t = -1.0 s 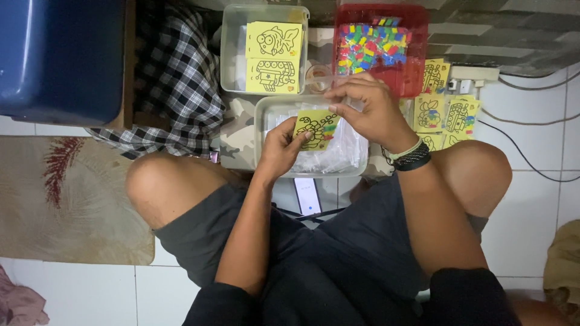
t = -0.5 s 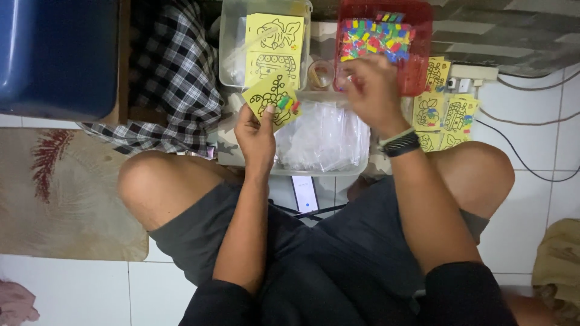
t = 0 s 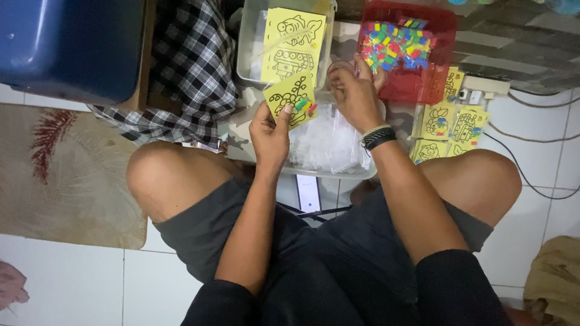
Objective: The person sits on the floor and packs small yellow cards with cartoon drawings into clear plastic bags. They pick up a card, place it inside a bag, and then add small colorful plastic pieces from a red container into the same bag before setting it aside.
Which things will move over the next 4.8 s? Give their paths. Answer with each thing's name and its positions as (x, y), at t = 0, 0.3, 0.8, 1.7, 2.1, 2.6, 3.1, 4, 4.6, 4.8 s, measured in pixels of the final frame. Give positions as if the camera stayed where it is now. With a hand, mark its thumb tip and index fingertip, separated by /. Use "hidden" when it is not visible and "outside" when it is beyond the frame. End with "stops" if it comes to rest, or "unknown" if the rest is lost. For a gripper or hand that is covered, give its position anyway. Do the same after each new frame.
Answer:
yellow cartoon card in clear bag with colorful pieces: (291, 100) (291, 100) (292, 100) (331, 120) (329, 119) (326, 121) (327, 119) (330, 150) (332, 141) (330, 137)
thin wooden toothpick: hidden hidden (363, 71) (355, 96) (356, 94) hidden hidden hidden hidden hidden
left hand: (287, 109)/(286, 102) (287, 109)/(286, 101) (289, 109)/(289, 103) (318, 127)/(319, 115) (317, 127)/(319, 114) (319, 125)/(323, 114) (321, 124)/(322, 116) (313, 137)/(300, 102) (326, 134)/(330, 123) (324, 130)/(328, 117)
right hand: (340, 90)/(332, 80) (337, 93)/(330, 88) (353, 69)/(354, 66) (357, 96)/(360, 89) (361, 90)/(368, 84) (346, 95)/(343, 99) (346, 99)/(348, 95) (354, 127)/(345, 136) (358, 115)/(351, 124) (356, 111)/(360, 102)

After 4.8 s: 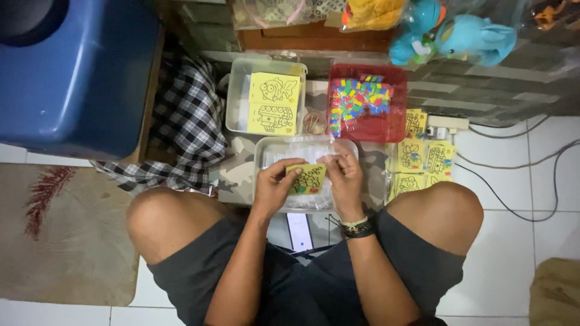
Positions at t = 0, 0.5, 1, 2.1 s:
left hand: (301, 172)/(303, 161) (295, 169)/(296, 157) (293, 167)/(293, 162) (290, 166)/(289, 164)
right hand: (326, 155)/(330, 147) (318, 164)/(317, 151) (320, 164)/(318, 160) (320, 163)/(322, 159)

